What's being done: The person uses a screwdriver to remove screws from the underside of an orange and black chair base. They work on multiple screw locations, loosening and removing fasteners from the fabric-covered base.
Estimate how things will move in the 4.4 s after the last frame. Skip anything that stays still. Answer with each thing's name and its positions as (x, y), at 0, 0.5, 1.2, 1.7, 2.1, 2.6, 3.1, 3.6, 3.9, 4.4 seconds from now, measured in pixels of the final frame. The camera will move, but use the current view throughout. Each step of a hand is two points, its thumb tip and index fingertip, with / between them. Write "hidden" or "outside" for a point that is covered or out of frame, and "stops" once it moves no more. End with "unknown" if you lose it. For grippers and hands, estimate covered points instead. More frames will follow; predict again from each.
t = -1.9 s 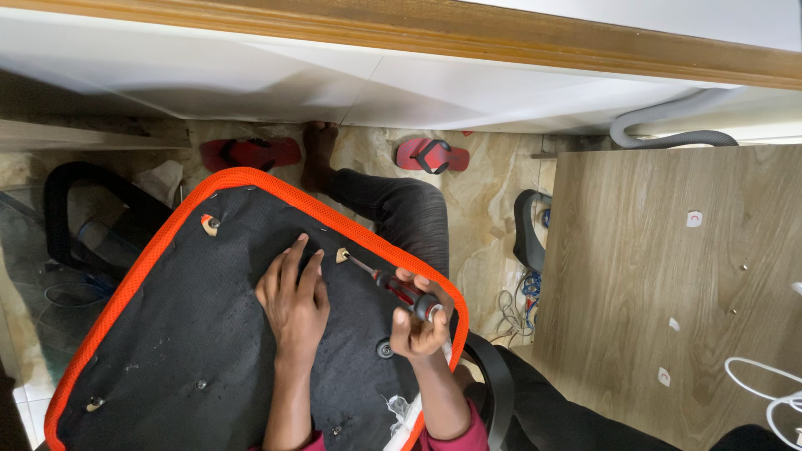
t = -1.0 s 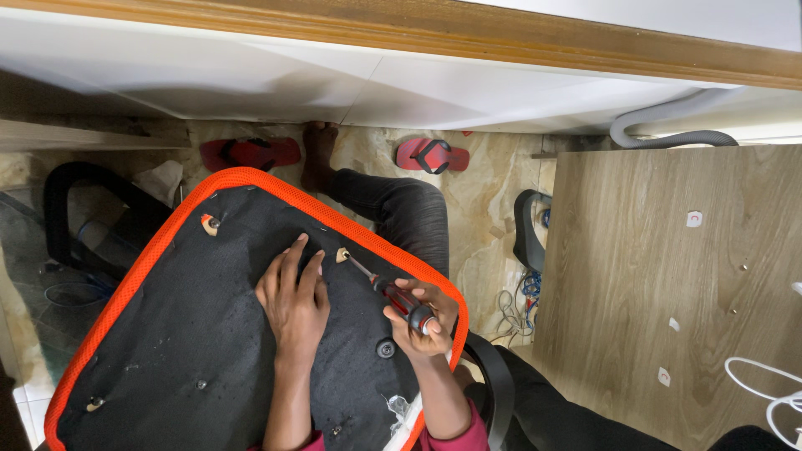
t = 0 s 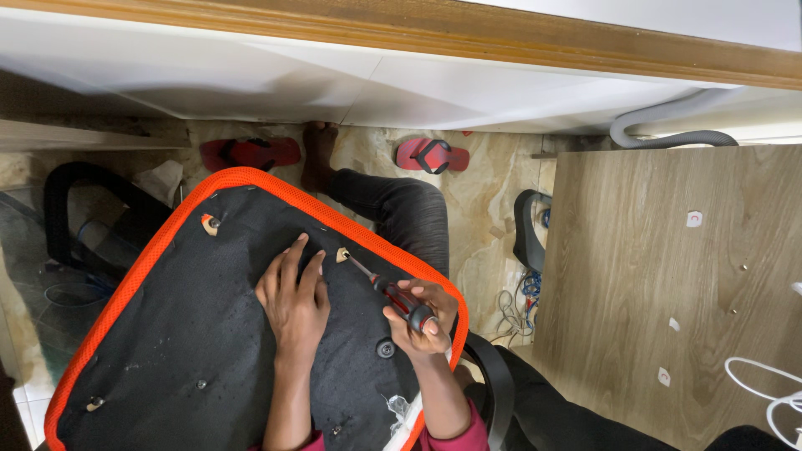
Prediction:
right hand: (388, 308)/(430, 327) (396, 307)/(443, 316) (388, 306)/(430, 324) (377, 316)/(417, 334) (381, 310)/(421, 330) (379, 312)/(416, 332) (379, 312)/(417, 334) (384, 308)/(422, 328) stops

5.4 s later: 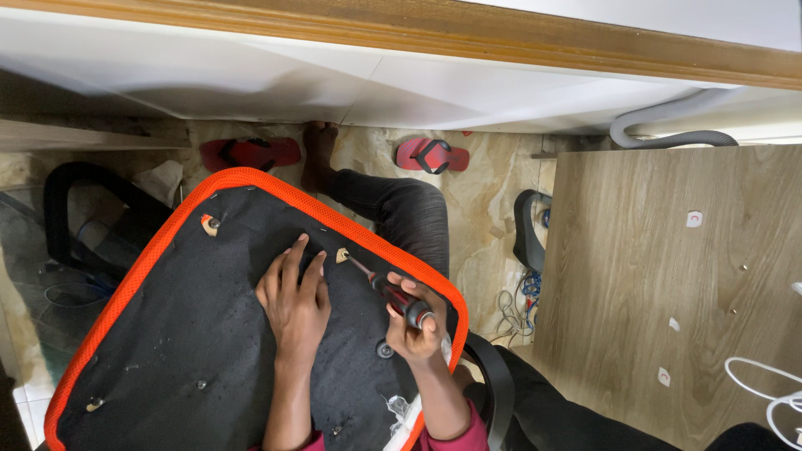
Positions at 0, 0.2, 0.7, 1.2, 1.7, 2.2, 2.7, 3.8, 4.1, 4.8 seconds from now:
right hand: (389, 304)/(429, 322) (386, 308)/(429, 319) (391, 308)/(429, 321) (380, 315)/(422, 327) (390, 312)/(429, 321) (388, 310)/(432, 319) (410, 322)/(430, 283) (391, 305)/(431, 317) (392, 304)/(430, 317) (395, 299)/(437, 313)

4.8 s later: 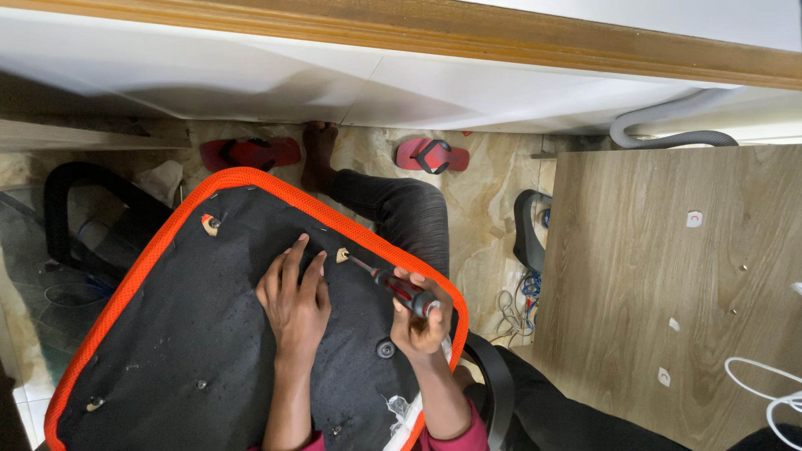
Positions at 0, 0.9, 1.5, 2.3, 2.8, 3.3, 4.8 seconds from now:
red and black screwdriver: (399, 287) (393, 294) (391, 295) (376, 302) (375, 303) (387, 281) (385, 280)
orange and black chair seat: (251, 328) (251, 328) (250, 328) (251, 328) (251, 328) (256, 307) (247, 307)
left hand: (318, 276)/(321, 257) (320, 280)/(326, 257) (321, 283)/(332, 258) (324, 284)/(339, 257) (327, 287)/(337, 255) (344, 282)/(350, 250) (348, 301)/(351, 271)
right hand: (395, 298)/(437, 312) (387, 309)/(430, 322) (393, 310)/(417, 289) (369, 315)/(401, 340) (364, 319)/(400, 340) (382, 293)/(414, 302) (377, 294)/(410, 305)

